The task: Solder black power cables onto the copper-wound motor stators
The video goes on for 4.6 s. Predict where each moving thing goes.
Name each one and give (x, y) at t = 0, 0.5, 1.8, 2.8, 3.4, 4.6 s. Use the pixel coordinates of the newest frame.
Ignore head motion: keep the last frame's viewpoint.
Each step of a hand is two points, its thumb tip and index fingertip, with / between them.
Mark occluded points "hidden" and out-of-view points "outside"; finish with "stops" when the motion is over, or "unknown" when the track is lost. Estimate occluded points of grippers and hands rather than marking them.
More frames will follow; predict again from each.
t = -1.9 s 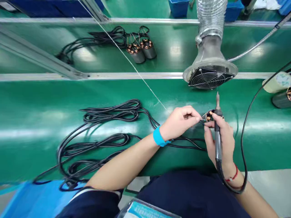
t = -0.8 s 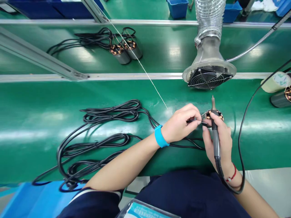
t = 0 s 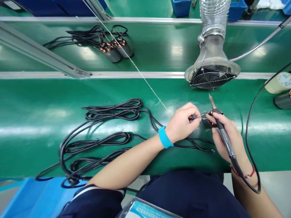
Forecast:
soldering iron: (225, 136) (224, 126) (237, 159) (233, 137) (220, 122) (221, 124)
black power cable: (117, 109) (118, 109) (121, 110) (121, 110) (117, 109) (100, 119)
thin silver solder wire: (140, 73) (140, 73) (143, 81) (141, 77) (123, 70) (123, 55)
left hand: (196, 118)/(199, 122) (195, 117)/(198, 120) (196, 119)/(198, 121) (197, 118)/(198, 120) (198, 114)/(194, 119) (204, 115)/(202, 120)
right hand: (215, 129)/(212, 114) (211, 121)/(212, 109) (218, 146)/(222, 142) (219, 130)/(224, 114) (210, 116)/(208, 104) (209, 119)/(213, 110)

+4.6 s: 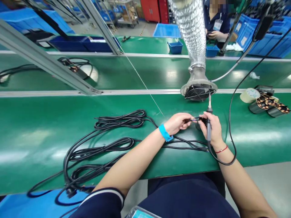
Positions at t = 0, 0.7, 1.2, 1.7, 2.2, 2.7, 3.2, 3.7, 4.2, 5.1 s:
soldering iron: (209, 124) (226, 126) (272, 108) (220, 124) (203, 129) (204, 129) (207, 126) (210, 125) (219, 128) (218, 126)
copper-wound motor stator: (202, 122) (184, 110) (167, 94) stops
copper-wound motor stator: (257, 107) (257, 107) (258, 106) (211, 119) (195, 126) (197, 126) (199, 123) (202, 122) (203, 118) (203, 118)
thin silver solder wire: (141, 79) (139, 78) (121, 73) (131, 79) (134, 77) (143, 76) (136, 75) (142, 79) (146, 76) (139, 79)
left hand: (195, 117)/(194, 122) (179, 96)/(177, 100) (158, 83)/(155, 90) (181, 112)/(177, 117) (187, 118)/(183, 124) (190, 120)/(183, 128) (194, 124)/(189, 128) (200, 142)/(198, 139) (196, 128)/(192, 131) (195, 120)/(196, 129)
right hand: (200, 122)/(202, 113) (218, 119)/(218, 111) (260, 111)/(263, 106) (214, 124)/(212, 120) (195, 133)/(196, 120) (195, 132)/(196, 120) (195, 129)/(199, 117) (200, 128)/(202, 115) (204, 128)/(212, 116) (204, 126)/(210, 113)

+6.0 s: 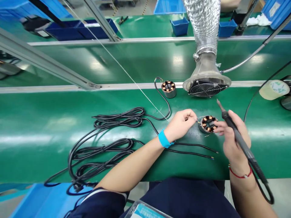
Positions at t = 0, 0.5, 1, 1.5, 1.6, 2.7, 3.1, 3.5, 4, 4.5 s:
soldering iron: (239, 138) (237, 153) (235, 152) (233, 152) (232, 151) (219, 132) (232, 151) (235, 166) (232, 168) (235, 162)
thin silver solder wire: (130, 78) (140, 87) (139, 88) (139, 87) (139, 87) (150, 76) (146, 80) (148, 85) (147, 88) (147, 88)
left hand: (196, 118)/(195, 122) (194, 119)/(195, 122) (195, 118)/(195, 122) (195, 118)/(195, 121) (195, 118)/(195, 121) (197, 123)/(198, 128) (193, 127)/(195, 130) (193, 126)/(194, 129) stops
right hand: (225, 127)/(227, 113) (224, 145)/(220, 136) (221, 143)/(218, 135) (222, 144)/(219, 134) (219, 143)/(219, 134) (203, 126)/(212, 111) (219, 142)/(223, 131) (219, 155)/(217, 147) (215, 155)/(214, 147) (218, 147)/(220, 136)

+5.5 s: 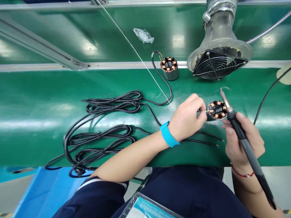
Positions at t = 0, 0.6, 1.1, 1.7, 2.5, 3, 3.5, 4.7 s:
soldering iron: (245, 143) (233, 130) (228, 130) (240, 130) (238, 134) (231, 121) (231, 122) (251, 159)
black power cable: (113, 108) (110, 108) (109, 107) (109, 107) (110, 107) (112, 107) (116, 108) (121, 107)
thin silver solder wire: (141, 59) (140, 58) (139, 54) (153, 48) (141, 54) (140, 59) (138, 61) (144, 64)
left hand: (199, 110)/(202, 116) (199, 110)/(203, 115) (207, 112)/(207, 116) (209, 113)/(210, 118) (198, 108)/(202, 112) (199, 110)/(203, 115) (199, 112)/(203, 116) (203, 110)/(206, 116)
right hand: (225, 130)/(238, 114) (215, 119)/(225, 102) (212, 119)/(222, 103) (216, 117)/(229, 98) (218, 124)/(221, 109) (214, 115)/(223, 98) (217, 115)/(227, 98) (228, 142)/(231, 135)

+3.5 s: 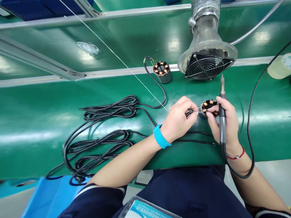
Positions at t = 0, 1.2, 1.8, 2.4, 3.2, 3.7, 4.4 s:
soldering iron: (223, 120) (242, 155) (240, 150) (230, 128) (223, 117) (228, 115) (221, 124)
copper-wound motor stator: (209, 109) (210, 110) (210, 110) (210, 110) (209, 116) (212, 117) (209, 116)
thin silver solder wire: (127, 68) (133, 70) (134, 70) (130, 67) (118, 64) (122, 63) (110, 56)
left hand: (193, 112)/(196, 116) (196, 110)/(199, 115) (196, 110)/(199, 115) (196, 111)/(199, 116) (202, 111)/(198, 113) (201, 118)/(195, 119) (203, 117)/(199, 121)
right hand: (209, 114)/(217, 97) (221, 140)/(223, 133) (221, 135)/(226, 124) (213, 120)/(217, 103) (206, 107)/(208, 96) (213, 112)/(219, 94) (207, 117)/(205, 106)

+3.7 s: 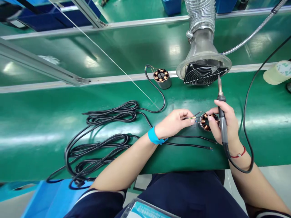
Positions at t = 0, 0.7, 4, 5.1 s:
soldering iron: (223, 120) (217, 129) (228, 114) (233, 123)
pair of black power cables: (99, 151) (99, 151) (99, 151) (108, 142)
thin silver solder wire: (124, 73) (111, 66) outside outside
left hand: (198, 123)/(193, 124) (199, 122)/(196, 126) (138, 115)/(138, 118) (89, 149)/(110, 130)
right hand: (209, 117)/(214, 101) (203, 122)/(201, 112) (216, 112)/(216, 106) (216, 119)/(218, 104)

